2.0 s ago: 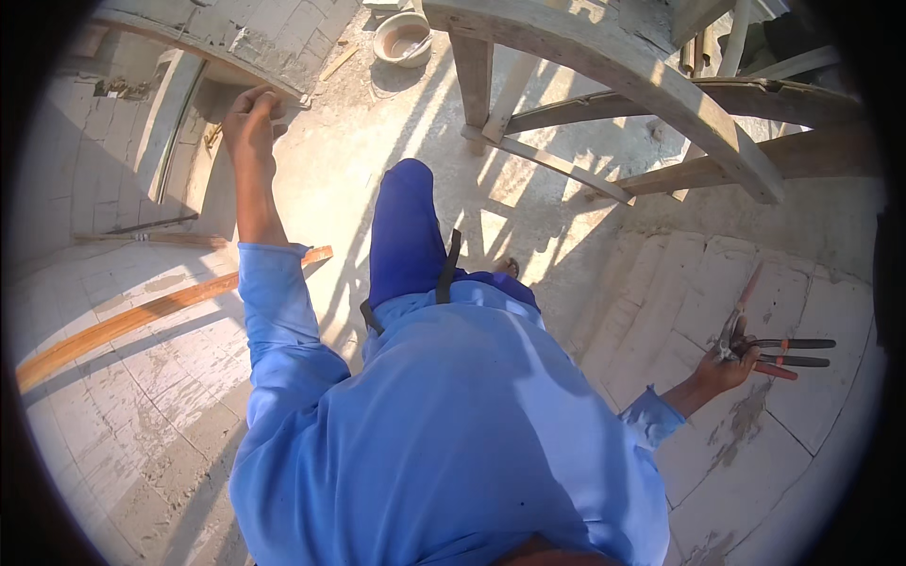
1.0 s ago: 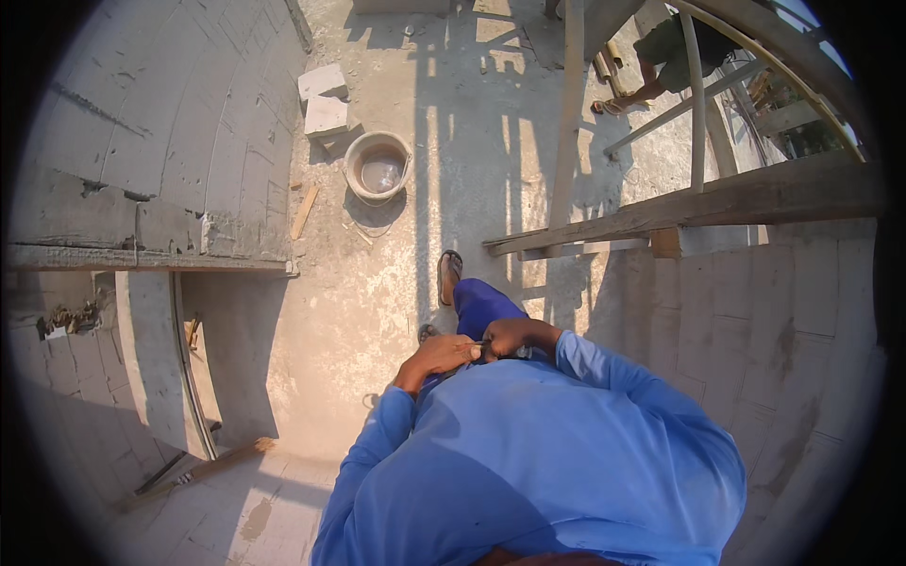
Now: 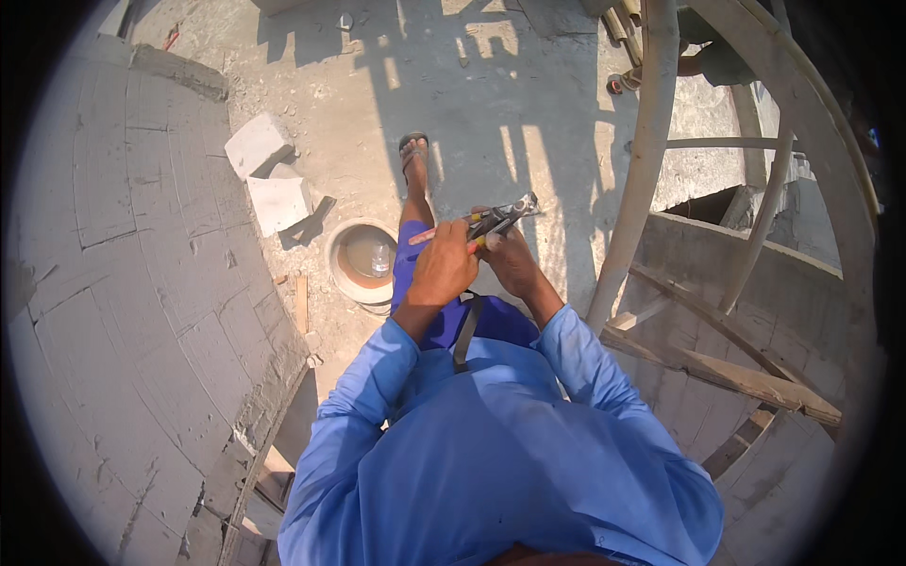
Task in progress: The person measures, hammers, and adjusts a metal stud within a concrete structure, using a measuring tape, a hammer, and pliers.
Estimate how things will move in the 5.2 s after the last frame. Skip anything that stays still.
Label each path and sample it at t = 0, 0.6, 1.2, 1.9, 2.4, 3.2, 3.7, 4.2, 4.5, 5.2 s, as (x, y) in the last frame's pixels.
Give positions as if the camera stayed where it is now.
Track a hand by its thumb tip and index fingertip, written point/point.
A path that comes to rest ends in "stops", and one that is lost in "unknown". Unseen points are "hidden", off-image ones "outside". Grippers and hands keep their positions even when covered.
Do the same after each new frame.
black-handled pincers with orange bands: (493, 224) (434, 88) (497, 62) (575, 66) (602, 103) (632, 98) (619, 122) (617, 132) stops
red-handled pincers: (464, 226) (430, 96) (492, 61) (575, 63) (605, 100) (628, 94) stops
long grey metal stud: (725, 143) (725, 143) (725, 143) (686, 136) (695, 135) (682, 157) stops
left hand: (479, 248)/(470, 219) (430, 101)/(429, 101) (493, 59)/(490, 58) (574, 61)/(572, 59) (600, 99)/(602, 99) (631, 94)/(630, 95) (623, 119)/(614, 119) (603, 118)/(615, 128) (606, 124)/(617, 130) (615, 126)/(615, 126)
right hand: (486, 237)/(474, 212) (438, 93)/(440, 94) (669, 164)/(678, 174) (698, 149)/(703, 149) (695, 145)/(703, 153) (646, 157)/(648, 161) (617, 121)/(608, 120) (616, 127)/(609, 126) (613, 134)/(609, 131) (612, 136)/(607, 135)

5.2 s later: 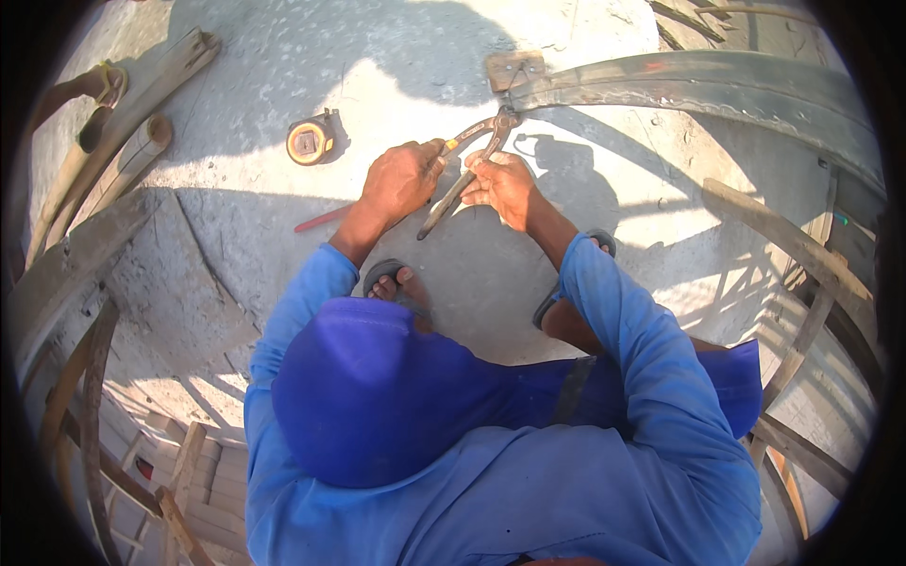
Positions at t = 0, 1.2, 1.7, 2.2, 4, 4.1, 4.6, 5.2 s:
black-handled pincers with orange bands: (469, 156) (449, 101) (478, 169) (463, 153) (416, 120) (440, 136) hidden hidden
long grey metal stud: (715, 85) (695, 86) (689, 85) (691, 82) (685, 82) (693, 85) (723, 80) (710, 106)
left hand: (446, 165)/(440, 143) (391, 93)/(410, 79) (458, 228)/(478, 210) (424, 188)/(430, 161) (373, 148)/(380, 135) (383, 171)/(392, 161) outside (727, 121)/(691, 37)
right hand: (474, 160)/(466, 163) (593, 73)/(629, 51) (600, 69)/(625, 60) (595, 72)/(620, 62) (596, 73)/(615, 63) (600, 69)/(615, 64) (594, 69)/(600, 63) (580, 67)/(596, 37)

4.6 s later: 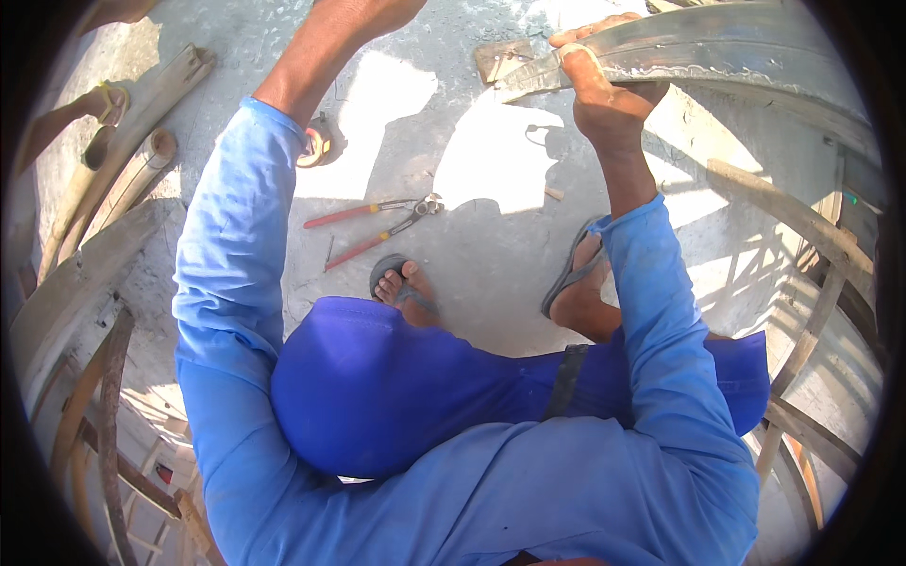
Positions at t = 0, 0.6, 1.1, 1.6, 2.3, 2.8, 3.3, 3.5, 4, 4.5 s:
black-handled pincers with orange bands: hidden hidden (366, 31) (366, 31) (343, 28) (352, 35) (359, 34) (383, 42) (451, 90) (505, 108)
long grey metal stud: (701, 42) (662, 55) (624, 70) (730, 42) (695, 85) (661, 75) (689, 88) (714, 96) (685, 2) (594, 21)
left hand: outside (709, 85)/(663, 2) (695, 63)/(685, 30) (728, 79)/(717, 42) (363, 78)/(346, 56) (344, 93)/(321, 63) (348, 86)/(344, 83) (364, 100)/(364, 97) (481, 142)/(470, 131) (514, 160)/(501, 147)
right hand: (571, 48)/(575, 41) (555, 47)/(570, 15) (543, 26)/outside (545, 36)/(582, 7) (577, 62)/(601, 38) (566, 75)/(608, 45) (564, 75)/(599, 44) (563, 97)/(585, 47) (604, 76)/(577, 22) (549, 68)/(534, 17)

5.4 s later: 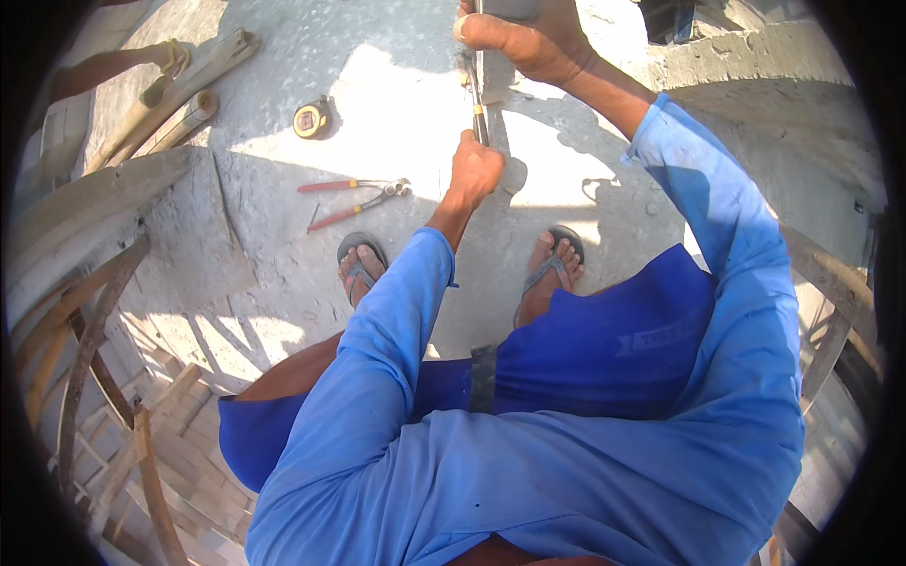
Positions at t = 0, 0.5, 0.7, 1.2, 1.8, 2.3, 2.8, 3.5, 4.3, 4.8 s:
black-handled pincers with orange bands: (477, 108) (469, 106) (477, 103) (483, 101) (482, 102) (485, 103) (486, 102) (480, 99) (381, 51) (359, 28)
long grey metal stud: (507, 11) (508, 15) (512, 11) (516, 13) (522, 13) (525, 14) (527, 15) (527, 15) (516, 6) outside
left hand: (492, 155)/(481, 144) (488, 153)/(479, 146) (490, 152)/(480, 143) (489, 148)/(480, 139) (486, 148)/(478, 139) (489, 148)/(480, 139) (491, 147)/(483, 138) (488, 147)/(480, 137) (367, 78)/(359, 65) (332, 138)/(332, 93)
right hand: (464, 57)/(466, 23) (474, 57)/(475, 23) (476, 56)/(476, 22) (477, 57)/(479, 22) (479, 55)/(482, 21) (480, 57)/(481, 21) (480, 56)/(481, 21) (478, 57)/(478, 21) (499, 51)/(500, 5) (593, 100)/(596, 72)

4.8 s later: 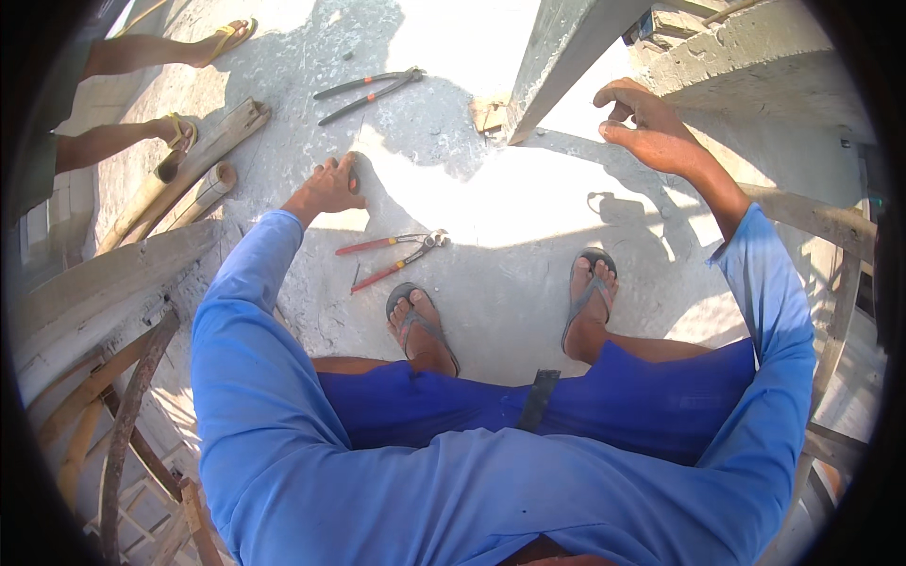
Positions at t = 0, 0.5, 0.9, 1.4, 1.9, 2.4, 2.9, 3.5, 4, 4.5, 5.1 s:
orange and black tape measure: (348, 181) (425, 203) (413, 212) (288, 281) (411, 229) (262, 310) (442, 218) (454, 199) (311, 284) (522, 185) (500, 202)
left hand: (358, 200)/(349, 156) (428, 227)/(429, 176) (415, 230)/(416, 179) (306, 264)/(323, 238) (411, 217)/(414, 214) (266, 277)/(270, 267) (435, 221)/(436, 211) (428, 205)/(428, 202) (295, 269)/(300, 267) (492, 188)/(494, 176) (401, 223)/(400, 225)
right hand: (602, 128)/(599, 102) (457, 169)/(456, 172) (431, 188)/(441, 188) (740, 137)/(741, 151) (625, 137)/(605, 140) (753, 147)/(744, 143) (729, 145)/(724, 141) (724, 133)/(718, 125) (767, 133)/(763, 126) (768, 121)/(765, 113) (798, 131)/(797, 123)

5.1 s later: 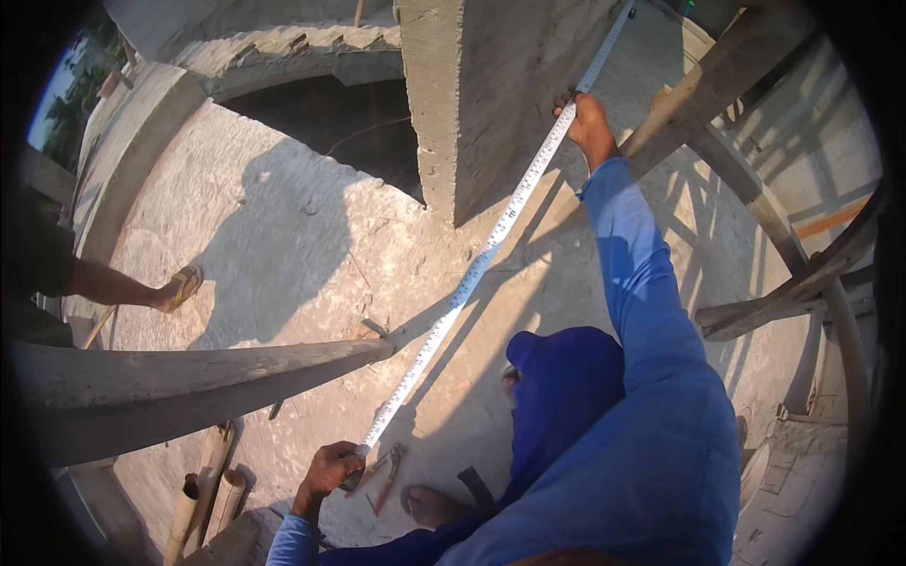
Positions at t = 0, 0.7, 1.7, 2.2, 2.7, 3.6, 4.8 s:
orange and black tape measure: (350, 471) (466, 314) (447, 346) (428, 355) (383, 402) (376, 391) (378, 382)
left hand: (360, 463)/(362, 462) (482, 291)/(477, 302) (462, 325)/(458, 333) (441, 337)/(433, 337) (389, 392)/(392, 383) (379, 379)/(380, 382) (381, 374)/(376, 376)
right hand: (574, 92)/(567, 87) (557, 120)/(557, 114) (542, 141)/(542, 133) (524, 153)/(522, 149) (487, 221)/(485, 225) (472, 235)/(476, 238) (475, 231)/(480, 235)

